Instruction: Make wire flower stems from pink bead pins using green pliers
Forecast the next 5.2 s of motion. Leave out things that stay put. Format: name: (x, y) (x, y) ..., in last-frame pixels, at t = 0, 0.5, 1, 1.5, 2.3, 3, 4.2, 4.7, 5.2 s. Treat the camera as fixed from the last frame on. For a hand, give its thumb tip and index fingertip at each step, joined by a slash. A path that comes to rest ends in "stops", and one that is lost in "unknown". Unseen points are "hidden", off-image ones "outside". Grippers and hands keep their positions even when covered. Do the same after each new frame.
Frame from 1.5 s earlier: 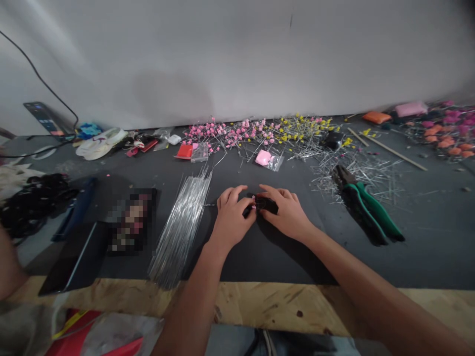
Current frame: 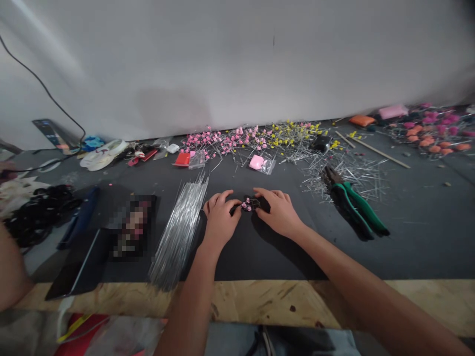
pink bead flower stem: (247, 204) (247, 204) (248, 204) (248, 205) (247, 202) (227, 168) (213, 131) hidden hidden
left hand: (239, 208)/(242, 205) (239, 207)/(242, 206) (240, 207)/(242, 207) (240, 208)/(243, 207) (239, 205)/(242, 204) (221, 170)/(223, 169) (213, 132)/(210, 131) (191, 202)/(189, 196) (184, 216)/(183, 208)
right hand: (260, 209)/(253, 190) (260, 210)/(253, 191) (272, 205)/(265, 183) (274, 199)/(277, 177) (276, 196)/(284, 177) (275, 194)/(279, 177) (274, 191)/(271, 180) (275, 198)/(273, 188) (348, 203)/(348, 190)

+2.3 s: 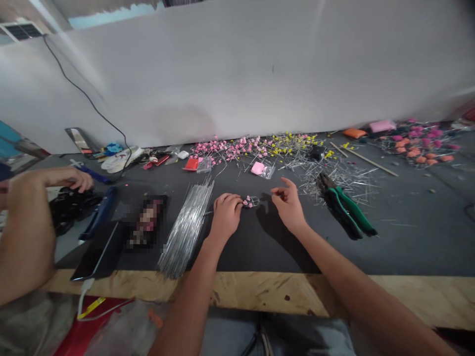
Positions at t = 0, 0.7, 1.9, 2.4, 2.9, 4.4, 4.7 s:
pink bead flower stem: (248, 202) (231, 171) (220, 140) hidden hidden hidden hidden
green-handled pliers: (341, 203) (341, 203) (341, 203) (341, 203) (339, 201) (320, 290) (319, 299)
thin silver wire: hidden hidden hidden hidden hidden (252, 244) (258, 257)
left hand: (241, 204)/(244, 204) (226, 173)/(228, 173) (220, 141)/(217, 140) (199, 201)/(196, 196) (192, 213)/(191, 206) (246, 251)/(252, 252) (253, 262)/(261, 267)
right hand: (274, 196)/(281, 180) (273, 195)/(277, 180) (272, 193)/(270, 183) (274, 198)/(272, 190) (337, 203)/(338, 192) (330, 350)/(303, 292) outside/(299, 303)

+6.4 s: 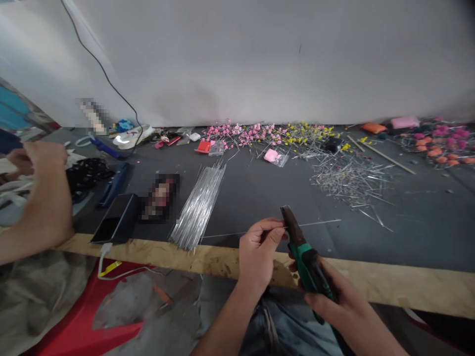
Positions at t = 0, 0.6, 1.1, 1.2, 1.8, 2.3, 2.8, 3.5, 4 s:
green-handled pliers: (310, 267) (311, 261) (313, 261) (312, 261) (313, 261) (310, 247) (316, 231) (322, 212) (338, 222)
thin silver wire: (273, 228) (274, 228) (275, 226) (275, 225) (276, 226) (273, 219) (266, 195) (270, 198) (283, 208)
left hand: (283, 229)/(284, 227) (285, 225)/(285, 222) (288, 225)/(290, 221) (288, 224)/(289, 222) (289, 225)/(290, 222) (289, 217)/(290, 214) (268, 195)/(267, 194) (277, 199)/(272, 198) (289, 211)/(288, 210)
right hand: (306, 291)/(295, 266) (306, 279)/(295, 250) (309, 283)/(297, 258) (308, 283)/(296, 253) (311, 283)/(298, 259) (308, 265)/(298, 252) unknown

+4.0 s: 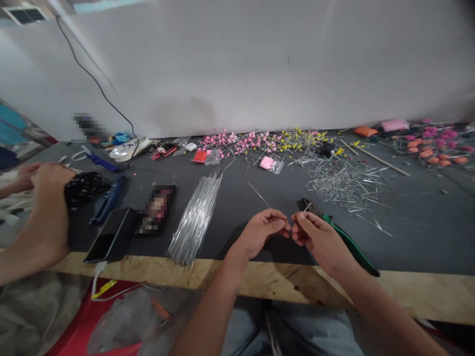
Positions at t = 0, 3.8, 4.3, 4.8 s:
green-handled pliers: (335, 231) (331, 274) (332, 297) (343, 280)
thin silver wire: (281, 218) (250, 220) (282, 223) (245, 216)
left hand: (286, 221)/(285, 220) (274, 234)/(280, 236) (283, 263)/(287, 269) (263, 231)/(265, 229)
right hand: (299, 215)/(294, 220) (345, 300)/(326, 291) (357, 315)/(335, 311) (379, 319)/(328, 279)

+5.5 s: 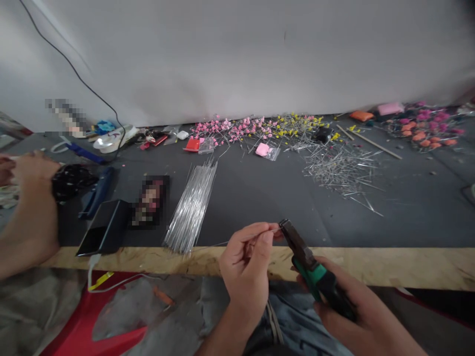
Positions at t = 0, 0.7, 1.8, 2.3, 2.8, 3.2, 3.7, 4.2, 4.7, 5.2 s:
green-handled pliers: (316, 274) (316, 279) (313, 275) (314, 277) (318, 289) (316, 296) (314, 303) (313, 300) (317, 259) (306, 241)
thin silver wire: (245, 239) (242, 238) (240, 233) (248, 241) (244, 226) (246, 209) (269, 219) (270, 221) (248, 220) (251, 224)
left hand: (265, 237)/(264, 229) (264, 239)/(264, 230) (264, 234)/(267, 229) (268, 239)/(272, 234) (273, 244)/(274, 240) (271, 253)/(269, 248) (272, 268)/(270, 264) (272, 268)/(271, 264) (278, 241)/(278, 240) (288, 246)/(290, 249)
right hand: (320, 304)/(295, 266) (319, 305)/(300, 291) (314, 302)/(293, 270) (312, 301)/(297, 284) (318, 311)/(300, 289) (324, 323)/(294, 284) (330, 330)/(294, 291) (329, 322)/(301, 298) (306, 265)/(298, 259) (293, 245)/(283, 237)

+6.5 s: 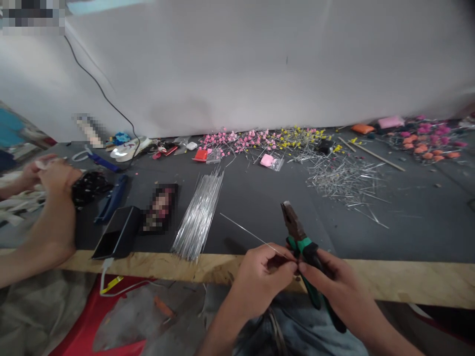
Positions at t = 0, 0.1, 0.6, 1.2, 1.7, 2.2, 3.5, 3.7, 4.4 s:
green-handled pliers: (307, 257) (306, 256) (296, 223) (282, 192) (281, 190) stops
thin silver wire: (258, 238) (257, 239) (256, 205) (250, 179) (250, 183) stops
left hand: (295, 265)/(299, 265) (296, 267)/(297, 264) (285, 229)/(287, 226) (273, 196)/(273, 195) stops
right hand: (298, 262)/(294, 267) (297, 260)/(293, 265) (289, 224)/(283, 224) (276, 192)/(275, 199) stops

